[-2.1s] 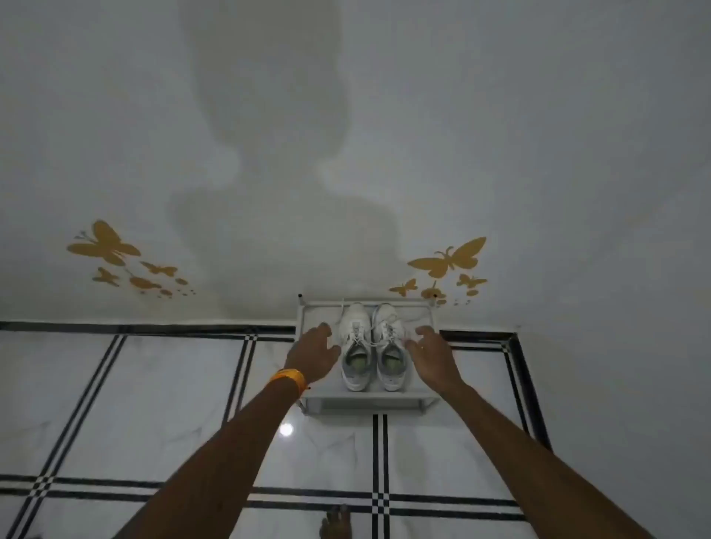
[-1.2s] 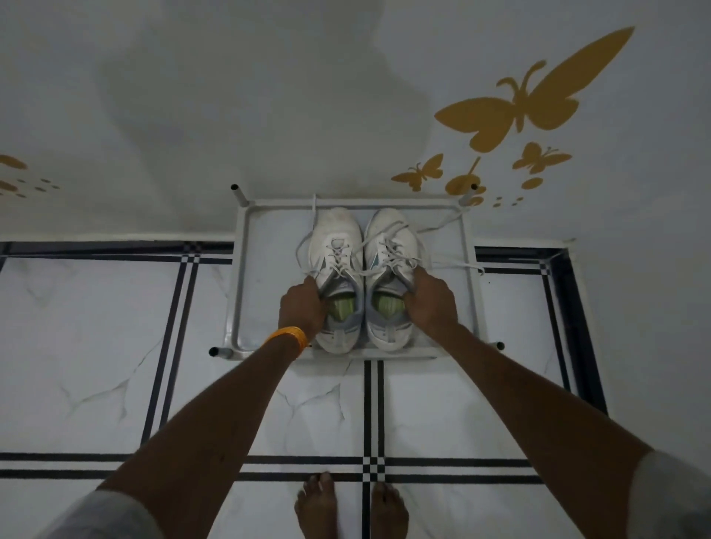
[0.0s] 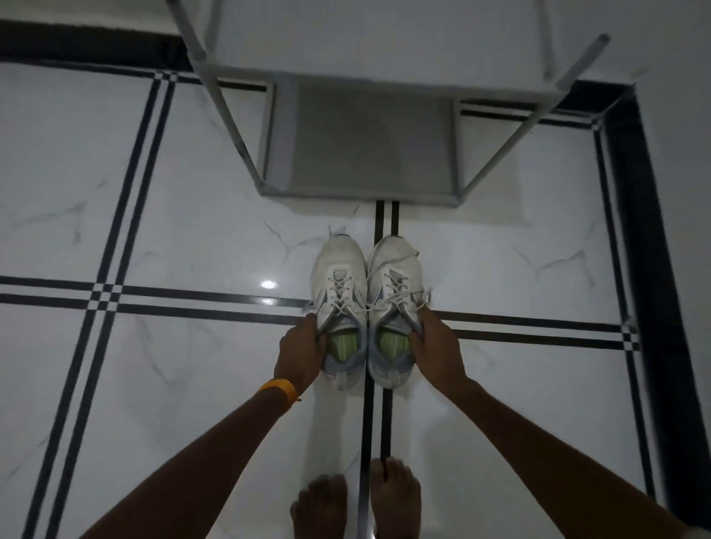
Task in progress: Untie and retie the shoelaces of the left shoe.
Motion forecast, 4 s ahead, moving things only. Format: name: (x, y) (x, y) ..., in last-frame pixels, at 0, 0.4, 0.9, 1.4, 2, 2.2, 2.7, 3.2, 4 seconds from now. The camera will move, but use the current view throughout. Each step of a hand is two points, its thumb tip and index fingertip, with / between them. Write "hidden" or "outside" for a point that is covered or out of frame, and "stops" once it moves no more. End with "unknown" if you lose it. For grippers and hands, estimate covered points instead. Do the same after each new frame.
white sneaker with laces: (340, 309) (342, 319) (341, 328) (342, 327) (344, 334) (342, 344) (344, 350) stops
white sneaker with laces: (394, 309) (389, 318) (392, 331) stops
left hand: (325, 330)/(321, 325) (328, 328)/(321, 325) (334, 316)/(333, 315) (330, 316)/(323, 319) (332, 317)/(314, 325) (338, 305)/(319, 316) (371, 318)/(358, 312) (360, 297)/(348, 290) (352, 292)/(353, 266)
right hand: (413, 331)/(416, 307) (400, 331)/(409, 326) (363, 324)/(361, 322) (371, 314)/(368, 316) (370, 320)/(372, 326) (361, 302)/(369, 318) (365, 297)/(374, 298) (339, 271)/(354, 283) (345, 255)/(342, 269)

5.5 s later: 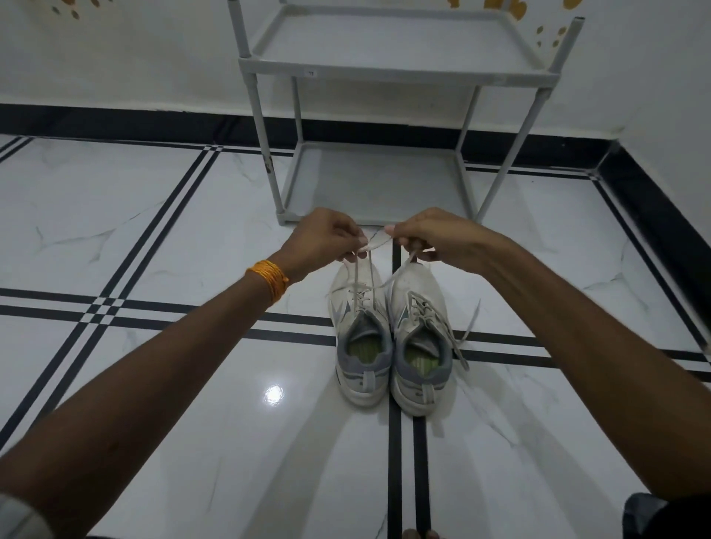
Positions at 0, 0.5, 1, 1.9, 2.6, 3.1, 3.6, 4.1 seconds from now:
left hand: (364, 240)/(363, 245) (285, 289)/(292, 293) (349, 314)/(347, 314) (344, 304)/(338, 316) (344, 288)/(356, 291) (363, 297)/(367, 293) (373, 298)/(364, 293) (368, 301)/(354, 300)
right hand: (384, 232)/(401, 247) (411, 288)/(427, 281) (382, 321)/(390, 323) (379, 297)/(383, 309) (370, 302)/(363, 299) (365, 304)/(359, 292) (365, 311)/(360, 296) (366, 311)/(368, 288)

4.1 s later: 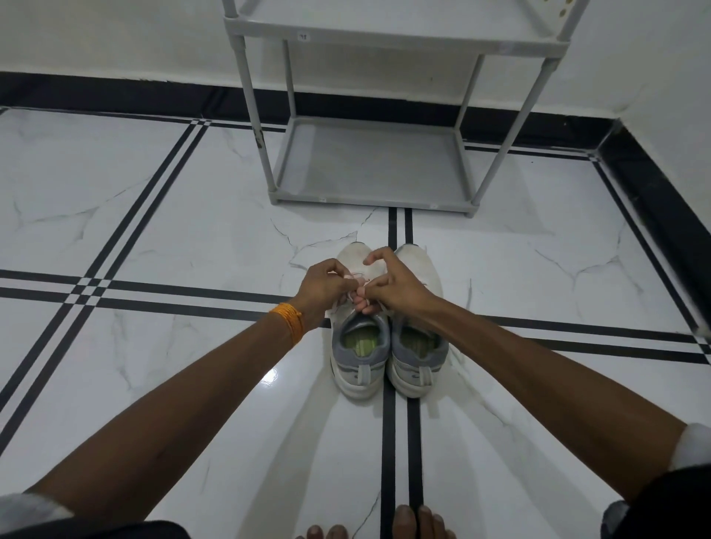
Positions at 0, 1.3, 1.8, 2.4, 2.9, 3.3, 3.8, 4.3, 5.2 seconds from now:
left hand: (363, 282)/(349, 281) (340, 291)/(339, 303) (336, 289)/(328, 298) (339, 279)/(335, 284) (332, 286)/(331, 281) (323, 290)/(326, 284) (320, 298)/(322, 298) (309, 307)/(319, 310) (358, 300)/(367, 290)
right hand: (361, 292)/(363, 269) (369, 290)/(375, 301) (390, 303)/(395, 313) (382, 290)/(390, 296) (371, 307)/(385, 309) (385, 301)/(398, 311) (383, 308)/(402, 327) (388, 309)/(413, 326) (375, 308)/(375, 305)

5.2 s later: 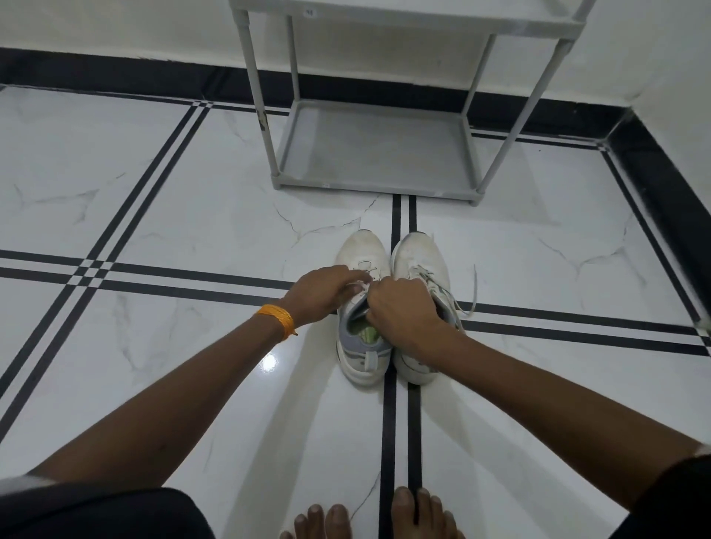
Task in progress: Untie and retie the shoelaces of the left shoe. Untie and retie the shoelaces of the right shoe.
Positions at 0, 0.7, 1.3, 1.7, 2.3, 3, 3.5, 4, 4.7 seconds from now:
white sneaker with laces: (362, 308) (360, 308) (354, 308) (324, 289) (335, 285) stops
white sneaker with laces: (423, 308) (423, 308) (423, 308) (423, 308) (428, 310) (410, 299) (407, 305) stops
left hand: (361, 286)/(369, 276) (345, 278)/(331, 292) (350, 300)/(334, 287) (314, 296)/(303, 271) (420, 295)/(430, 287) (408, 277)/(394, 280) (403, 292)/(403, 287) (407, 286)/(409, 279) (396, 289)/(402, 281)
right hand: (377, 294)/(378, 291) (376, 292)/(389, 306) (356, 312)/(367, 292) (328, 295)/(336, 275) (440, 302)/(440, 290) (443, 285)/(437, 294) (415, 300)/(422, 297) (421, 288)/(422, 288) (414, 297)/(418, 296)

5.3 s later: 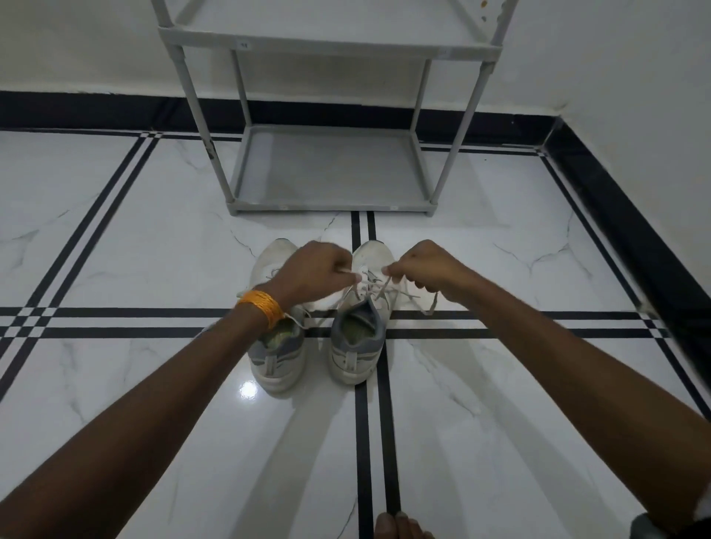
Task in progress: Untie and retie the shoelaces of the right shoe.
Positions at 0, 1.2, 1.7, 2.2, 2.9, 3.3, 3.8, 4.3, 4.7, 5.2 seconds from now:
left hand: (360, 275)/(341, 280) (377, 219)/(376, 211) (381, 214)/(374, 209) (363, 206)/(361, 210) (335, 287)/(351, 268) (363, 286)/(376, 284) (352, 285)/(340, 301) (342, 296)/(326, 309) (329, 286)/(332, 297) (347, 271)/(356, 286)
right hand: (385, 272)/(397, 283) (400, 154)/(392, 165) (389, 191)/(385, 190) (355, 210)/(371, 214) (395, 307)/(402, 300) (376, 302)/(381, 308) (396, 286)/(403, 286) (406, 288)/(409, 290) (379, 298)/(385, 298) (379, 267)/(377, 277)

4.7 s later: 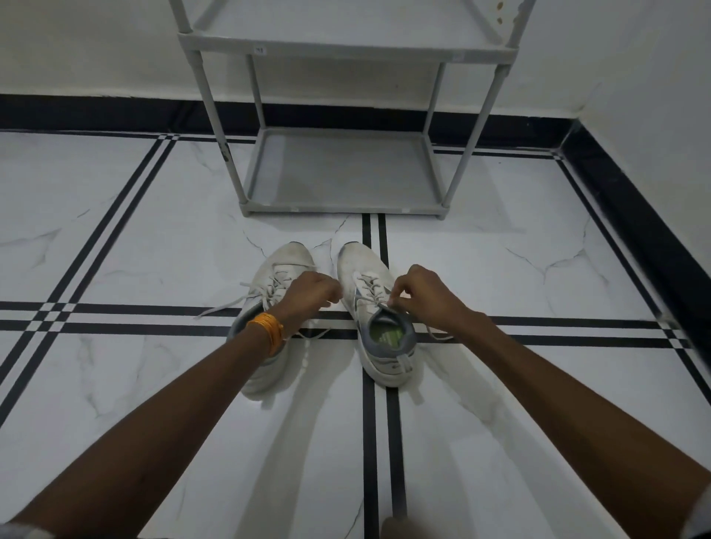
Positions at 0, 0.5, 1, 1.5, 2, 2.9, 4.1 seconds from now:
left hand: (339, 288)/(342, 299) (357, 273)/(365, 289) (358, 280)/(373, 283) (379, 290)/(360, 283) (388, 291)/(372, 294) (376, 289)/(379, 302) (342, 285)/(339, 300)
right hand: (389, 301)/(394, 301) (388, 270)/(386, 280) (381, 295)/(374, 293) (382, 297)/(377, 287) (384, 304)/(375, 288) (390, 299)/(392, 297) (406, 298)/(417, 309)

